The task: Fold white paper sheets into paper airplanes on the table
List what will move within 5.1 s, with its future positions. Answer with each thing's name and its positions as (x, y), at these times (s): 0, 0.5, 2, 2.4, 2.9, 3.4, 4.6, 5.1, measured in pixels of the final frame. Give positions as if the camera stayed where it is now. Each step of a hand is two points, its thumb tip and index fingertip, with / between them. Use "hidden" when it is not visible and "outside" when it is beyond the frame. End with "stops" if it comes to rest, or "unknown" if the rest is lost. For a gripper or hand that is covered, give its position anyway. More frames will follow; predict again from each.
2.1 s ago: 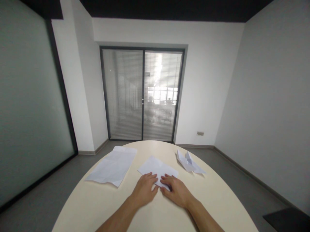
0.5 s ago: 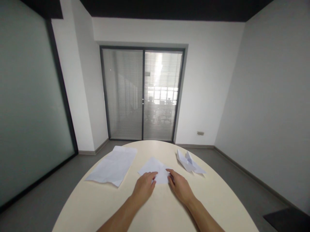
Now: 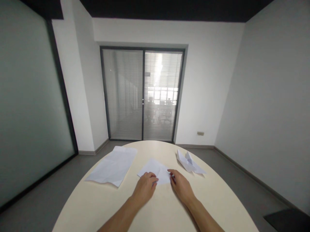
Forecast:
partly folded white paper sheet: (156, 172) (156, 173) (158, 175) (158, 175) (158, 174) (158, 175) (156, 178) (156, 178)
left hand: (155, 182)/(159, 181) (156, 183)/(160, 183) (160, 191)/(163, 185) (160, 191)/(163, 185) (159, 191)/(162, 185) (160, 191)/(163, 185) (162, 201)/(163, 196) (163, 207)/(167, 193)
right hand: (172, 178)/(168, 171) (173, 179)/(166, 174) (169, 180)/(167, 174) (170, 179)/(167, 178) (167, 183)/(164, 185) (168, 180)/(166, 178) (167, 181)/(164, 175) (168, 179)/(165, 175)

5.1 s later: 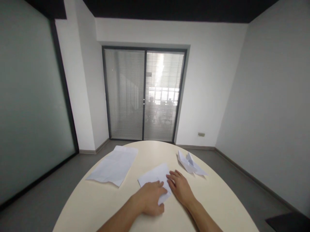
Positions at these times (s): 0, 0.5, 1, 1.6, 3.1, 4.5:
left hand: (163, 209)/(168, 195) (160, 194)/(164, 188) (159, 187)/(162, 183) (156, 183)/(157, 171) (163, 192)/(162, 181) (159, 190)/(158, 176)
right hand: (169, 180)/(166, 177) (168, 182)/(163, 179) (170, 181)/(166, 178) (165, 185)/(163, 182) (165, 190)/(160, 180) (163, 190)/(166, 174)

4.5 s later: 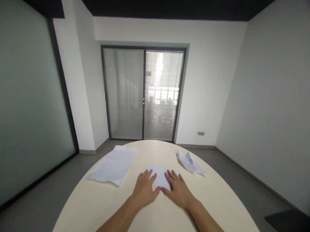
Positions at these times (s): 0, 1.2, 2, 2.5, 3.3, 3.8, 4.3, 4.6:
partly folded white paper sheet: (160, 179) (162, 184) (163, 184) (163, 185) (162, 182) (162, 179) stops
left hand: (159, 188)/(157, 175) (154, 183)/(156, 181) (155, 185)/(155, 170) (156, 184)/(158, 179) (159, 186)/(160, 185) (159, 187)/(162, 182) stops
right hand: (162, 188)/(165, 173) (167, 182)/(166, 179) (168, 182)/(168, 169) (169, 182)/(165, 174) (164, 188)/(159, 183) (162, 190)/(159, 176) (165, 183)/(168, 172) (165, 183)/(167, 172)

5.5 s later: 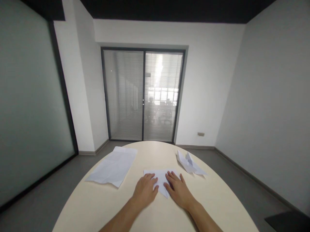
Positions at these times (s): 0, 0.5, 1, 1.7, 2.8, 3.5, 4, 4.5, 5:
partly folded white paper sheet: (162, 180) (162, 178) (162, 178) (162, 178) (161, 173) (161, 173) (160, 178) (159, 177) (160, 175)
left hand: (157, 186)/(159, 179) (158, 187)/(162, 183) (158, 187)/(161, 183) (156, 187)/(160, 181) (150, 174)/(152, 174) (150, 172)/(150, 171) (149, 178)/(148, 175) (152, 181)/(153, 180) (160, 190)/(164, 183)
right hand: (165, 184)/(164, 175) (162, 190)/(161, 176) (164, 186)/(167, 173) (163, 195)/(162, 176) (171, 176)/(170, 176) (175, 171)/(177, 164) (173, 178)/(170, 172) (165, 183)/(165, 177) (167, 180)/(165, 176)

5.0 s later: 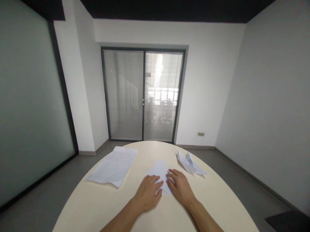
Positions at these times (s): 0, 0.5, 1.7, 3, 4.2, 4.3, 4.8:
partly folded white paper sheet: (161, 175) (157, 175) (158, 175) (155, 174) (154, 173) stops
left hand: (161, 190)/(165, 183) (159, 190)/(162, 182) (157, 185)/(156, 175) (158, 186)/(159, 181) (162, 192)/(166, 188) (162, 192)/(165, 186) (161, 190)/(164, 183)
right hand: (168, 180)/(165, 176) (163, 190)/(163, 176) (165, 190)/(162, 180) (166, 181)/(166, 186) (168, 181)/(166, 181) (167, 182)/(164, 183) (167, 182)/(164, 184)

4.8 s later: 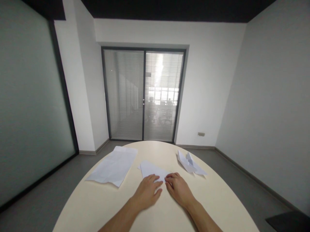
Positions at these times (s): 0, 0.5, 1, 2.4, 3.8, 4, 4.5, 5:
partly folded white paper sheet: (153, 172) (153, 172) (153, 172) (163, 177) (165, 178) (165, 178) (163, 179) (163, 179)
left hand: (160, 190)/(164, 183) (160, 191)/(163, 183) (160, 191)/(164, 183) (158, 188)/(160, 180) (153, 182)/(158, 183) (153, 181)/(157, 181) (149, 179)/(153, 178) (151, 179)/(151, 181)
right hand: (167, 182)/(164, 184) (166, 182)/(165, 187) (166, 184)/(164, 187) (170, 181)/(171, 175) (170, 181)/(172, 174) (169, 182)/(172, 175) (169, 181)/(171, 177) (170, 181)/(171, 179)

